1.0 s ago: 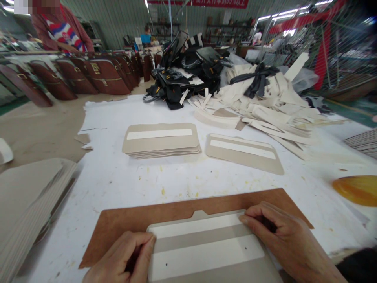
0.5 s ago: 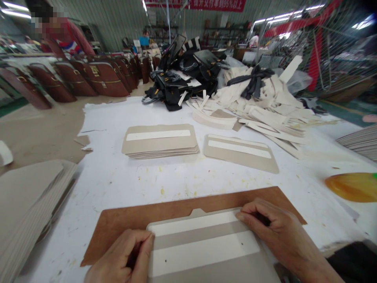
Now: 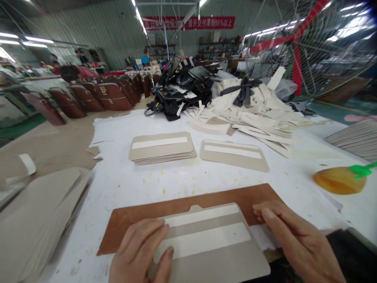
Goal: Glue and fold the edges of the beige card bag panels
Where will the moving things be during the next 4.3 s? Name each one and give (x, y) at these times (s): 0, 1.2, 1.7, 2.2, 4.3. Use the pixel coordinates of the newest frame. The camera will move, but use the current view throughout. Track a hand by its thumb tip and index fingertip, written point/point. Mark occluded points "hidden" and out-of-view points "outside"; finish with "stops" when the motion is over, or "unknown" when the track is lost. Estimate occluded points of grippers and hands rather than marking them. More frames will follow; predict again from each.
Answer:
beige card panel with white stripe: (206, 244) (196, 255) (210, 249) (235, 209) (240, 156)
narrow white strip: (201, 215) (190, 225) (210, 222) (232, 181) (241, 145)
left hand: (164, 245)/(168, 229) (153, 235)/(161, 238) (167, 259)/(162, 228) (201, 212)/(185, 176) (143, 158)/(140, 158)
right hand: (261, 210)/(253, 212) (240, 221)/(226, 216) unknown

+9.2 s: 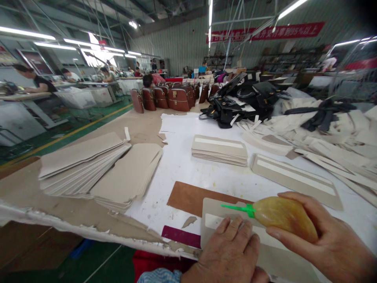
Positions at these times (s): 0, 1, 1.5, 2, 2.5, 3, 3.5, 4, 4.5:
amber glue bottle with green nozzle: hidden (243, 203) (242, 198) (241, 197) (241, 194) (241, 192) (257, 193) (270, 195) (279, 196)

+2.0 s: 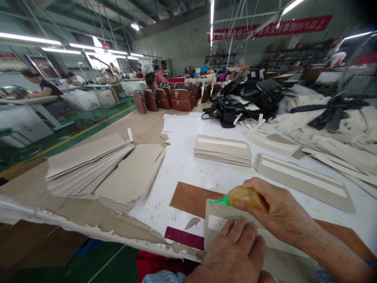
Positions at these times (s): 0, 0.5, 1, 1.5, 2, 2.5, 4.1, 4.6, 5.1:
amber glue bottle with green nozzle: (246, 199) (243, 196) (242, 194) (255, 195) (261, 196) (267, 197) (291, 202) (313, 208) (345, 218)
left hand: (278, 281)/(261, 241) (277, 280)/(260, 240) (276, 279)/(261, 241) (275, 279)/(261, 240) (273, 278)/(261, 239) stops
right hand: (237, 200)/(240, 196) (234, 196)/(240, 194) (233, 195)/(240, 192) (244, 195)/(253, 193) (251, 197)/(259, 195) (257, 197)/(264, 194) (277, 202)/(286, 201) (298, 205)/(305, 205) (325, 212)/(337, 213)

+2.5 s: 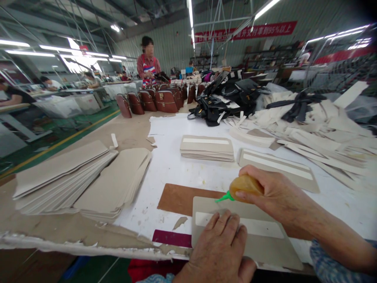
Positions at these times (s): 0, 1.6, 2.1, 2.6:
amber glue bottle with green nozzle: (245, 189) (266, 191) (284, 194) (309, 199)
right hand: (236, 190)/(243, 187) (254, 193)/(262, 190) (272, 193)/(278, 192) (294, 196)/(304, 196)

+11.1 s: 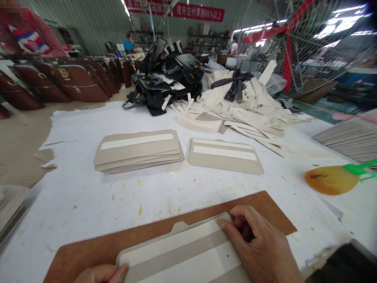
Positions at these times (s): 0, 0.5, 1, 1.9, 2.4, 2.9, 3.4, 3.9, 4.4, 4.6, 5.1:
beige card panel with white stripe: (183, 263) (185, 266) (191, 271) (191, 266) (187, 261) (205, 213) (219, 155) (218, 155) (230, 157) stops
beige card panel with white stripe: (138, 145) (138, 145) (138, 145) (138, 145) (138, 145) (138, 145) (138, 145) (138, 145) (141, 147) (141, 147) (134, 153)
narrow white strip: (174, 241) (177, 240) (180, 242) (174, 244) (183, 237) (204, 191) (223, 145) (222, 145) (231, 147) stops
right hand: (226, 214)/(231, 227) (224, 222)/(223, 233) (261, 233)/(249, 224) (220, 248)/(205, 234) (241, 269)/(233, 236) (265, 208)/(255, 187) (239, 148)/(243, 147) (240, 161)/(234, 158) (169, 147)/(173, 145) (171, 145)/(173, 142) unknown

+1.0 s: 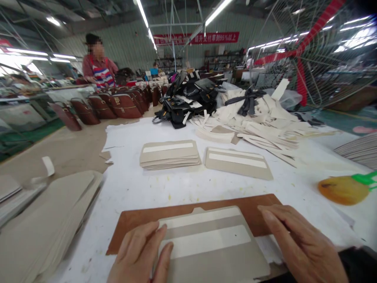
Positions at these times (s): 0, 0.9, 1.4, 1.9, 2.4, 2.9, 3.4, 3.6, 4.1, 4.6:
beige card panel with white stripe: (207, 244) (207, 246) (204, 243) (219, 205) (232, 162) (231, 162) (242, 164) stops
beige card panel with white stripe: (169, 149) (169, 149) (169, 149) (169, 149) (169, 149) (169, 149) (169, 152) (169, 152) (167, 155) (204, 244)
narrow white strip: (200, 217) (195, 222) (201, 218) (218, 185) (236, 153) (234, 153) (242, 155) stops
left hand: (166, 249)/(166, 228) (203, 258)/(178, 228) (166, 264)/(159, 235) (189, 220)/(176, 185) (219, 177)/(217, 162) (205, 190)/(203, 174) (150, 165)/(145, 162) (151, 164)/(146, 161) (137, 156)/(137, 159) (152, 282)/(166, 276)
right hand: (261, 215)/(253, 211) (231, 232)/(218, 222) (248, 249)/(242, 226) (267, 201)/(260, 185) (251, 157)/(256, 157) (250, 166)/(245, 165) (189, 154)/(192, 152) (191, 152)/(193, 150) unknown

